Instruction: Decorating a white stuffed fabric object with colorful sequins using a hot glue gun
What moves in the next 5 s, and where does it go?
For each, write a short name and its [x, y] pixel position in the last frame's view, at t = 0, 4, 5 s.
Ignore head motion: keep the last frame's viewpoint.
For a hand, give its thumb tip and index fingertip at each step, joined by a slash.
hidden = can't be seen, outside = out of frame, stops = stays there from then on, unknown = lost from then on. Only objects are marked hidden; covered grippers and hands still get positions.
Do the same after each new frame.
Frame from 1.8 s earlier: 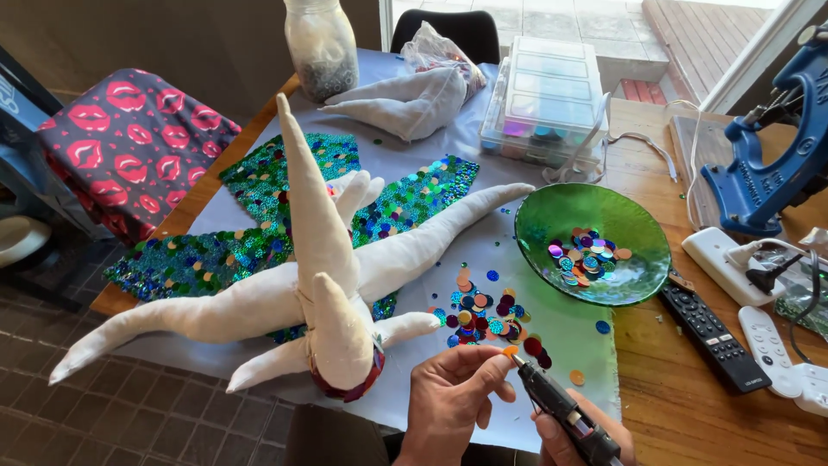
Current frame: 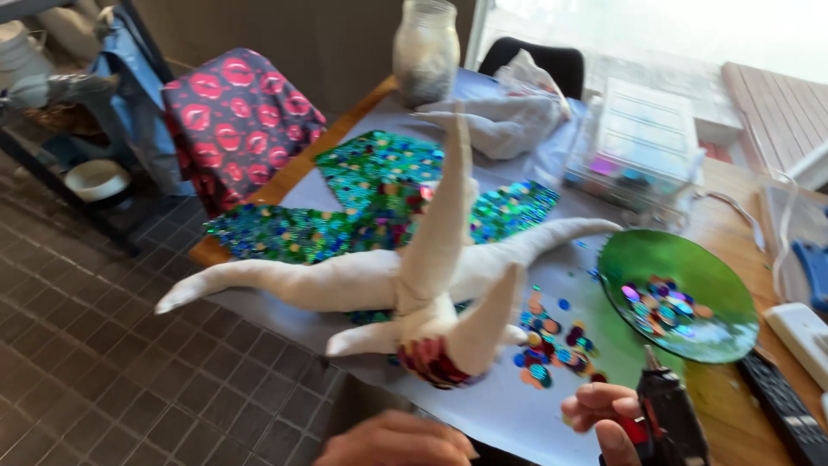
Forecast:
black hot glue gun: [670, 417] [683, 427] [685, 445]
left hand: [402, 464]/[429, 433] [509, 438]/[510, 458] [537, 376]/[541, 372]
right hand: [612, 428]/[614, 409] [633, 405]/[637, 413] [635, 430]/[648, 440]

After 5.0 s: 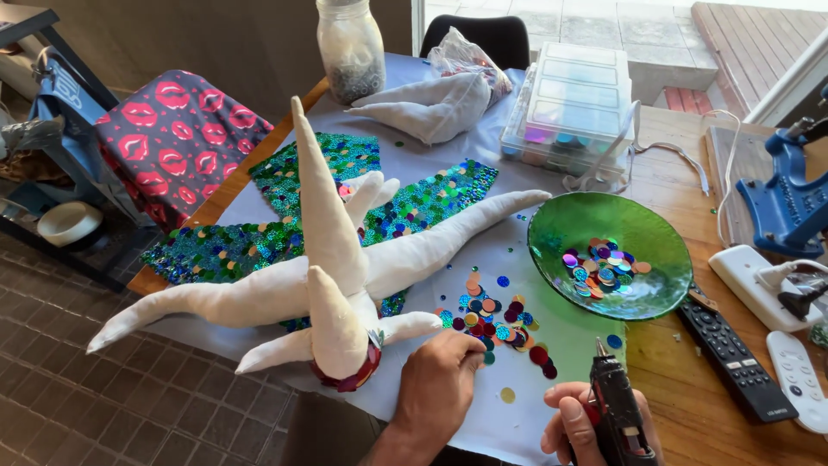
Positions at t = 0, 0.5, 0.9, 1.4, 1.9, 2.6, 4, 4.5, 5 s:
black hot glue gun: [618, 409] [560, 436] [511, 450] outside [461, 455] [500, 426] hidden hidden [473, 337]
white stuffed fabric figure with horns: [336, 278] [336, 278] [336, 278] [336, 278] [336, 278] [336, 278] [308, 285] [302, 282] [334, 280]
green sequin: [488, 357] [487, 426] [362, 443] [314, 449] [318, 447] [284, 448] [261, 334] [247, 334] [245, 340]
left hand: [481, 358]/[483, 353] [481, 426]/[476, 415] [361, 451]/[349, 444] [312, 461]/[302, 445] [317, 464]/[306, 447] [281, 457]/[272, 447] [254, 346]/[260, 337] [214, 378]/[240, 338] [209, 390]/[238, 343]
right hand: [570, 400]/[584, 408] [536, 463]/[529, 434] unknown

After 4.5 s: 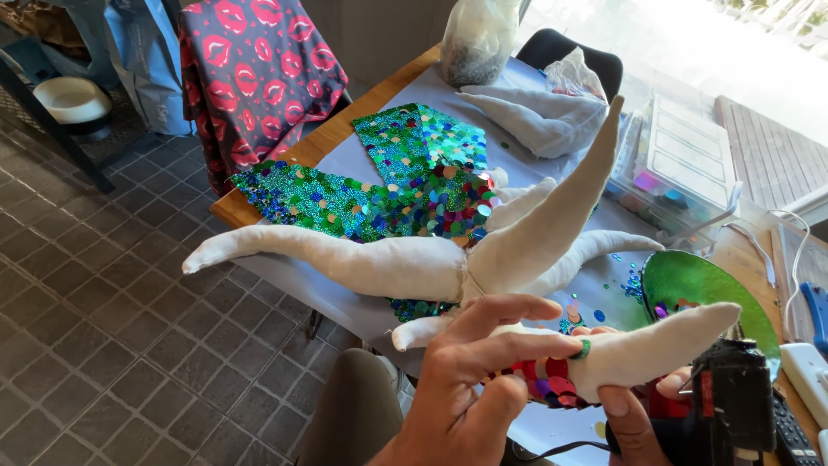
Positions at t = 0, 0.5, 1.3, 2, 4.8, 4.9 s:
black hot glue gun: hidden [721, 397] outside outside [612, 465] [680, 456]
orange sequin: hidden hidden [558, 390] [558, 390] [539, 455] [524, 419]
left hand: [508, 381]/[575, 351] [510, 394]/[580, 358] [581, 426]/[598, 415] [580, 447]/[582, 419] outside outside/[546, 453]

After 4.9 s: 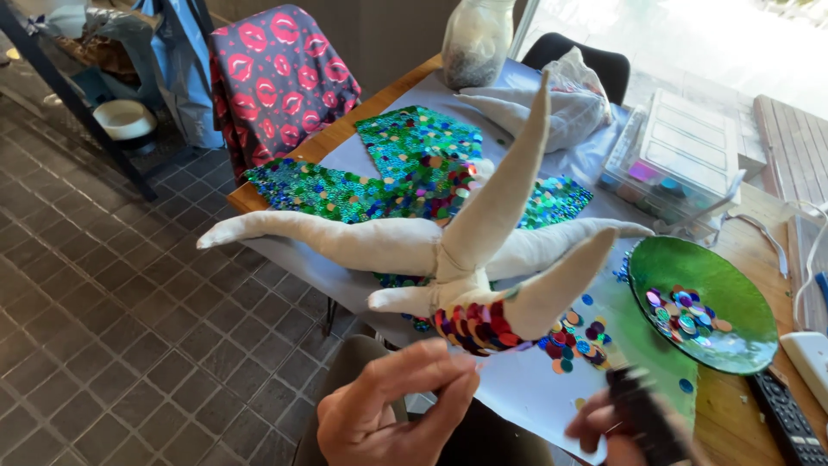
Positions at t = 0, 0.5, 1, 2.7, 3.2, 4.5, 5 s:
black hot glue gun: [644, 417] [651, 348] [651, 340] [767, 420] [748, 445] [623, 458] [595, 457]
orange sequin: [476, 364] [500, 315] [497, 309] hidden hidden hidden hidden
dark red sequin: hidden hidden hidden hidden hidden [603, 398] [582, 396]
left hand: [477, 372]/[450, 352] [480, 308]/[462, 307] [479, 310]/[458, 300] [550, 410]/[562, 406] [546, 350]/[560, 352] [598, 401]/[596, 406] [579, 402]/[580, 402]
right hand: [602, 421]/[598, 429] [553, 339]/[597, 332] [547, 332]/[596, 328] [687, 387]/[705, 397] [680, 417]/[701, 431] outside outside

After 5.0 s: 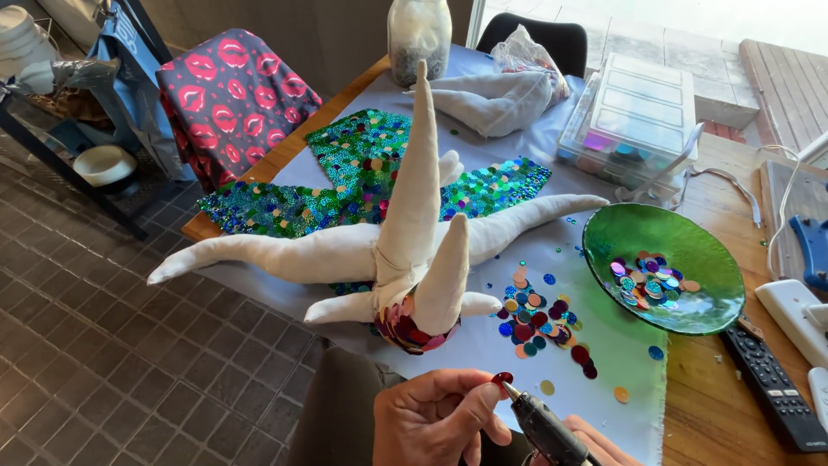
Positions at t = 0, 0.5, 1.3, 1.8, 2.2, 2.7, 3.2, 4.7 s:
black hot glue gun: [550, 435] [592, 402] [538, 299] [540, 301] [534, 301] [536, 299] [537, 302] [657, 404]
dark red sequin: [502, 378] [441, 392] [356, 334] [358, 327] [359, 330] [363, 329] [356, 331] hidden
left hand: [498, 385]/[504, 384] [436, 405]/[435, 396] [359, 343]/[363, 348] [364, 332]/[360, 334] [368, 331]/[362, 331] [333, 358]/[358, 327] [319, 369]/[324, 341] [528, 348]/[526, 316]
right hand: [536, 459]/[530, 453] [569, 383]/[556, 404] [455, 301]/[492, 298] [455, 304]/[495, 294] [451, 303]/[490, 299] [449, 303]/[489, 296] [451, 305]/[491, 301] [613, 390]/[626, 400]

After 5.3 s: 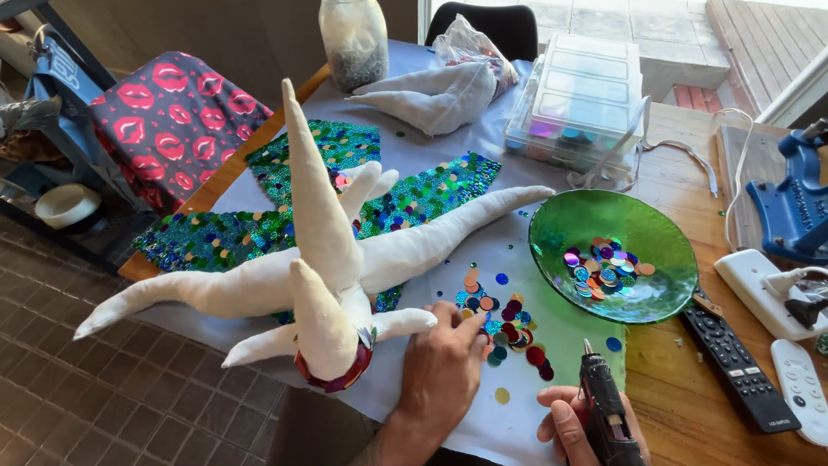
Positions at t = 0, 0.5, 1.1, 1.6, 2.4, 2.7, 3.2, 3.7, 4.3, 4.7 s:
black hot glue gun: [605, 412] [605, 416] [590, 426] [588, 428] [503, 455] [469, 465] [472, 461] [491, 445] [409, 325] [419, 309]
gold sequin: hidden hidden hidden hidden [420, 424] [386, 435] [381, 434] [349, 451] [269, 410] [280, 405]
left hand: [484, 340]/[485, 318] [501, 333]/[505, 328] [490, 336]/[499, 327] [494, 336]/[493, 339] [416, 434]/[418, 432] [381, 448]/[388, 441] [373, 455]/[377, 442] outside/[338, 458] [277, 416]/[253, 429] [282, 413]/[266, 424]
right hand: [559, 401]/[572, 410] [559, 404]/[570, 412] [547, 413]/[555, 418] [545, 418]/[553, 422] unknown

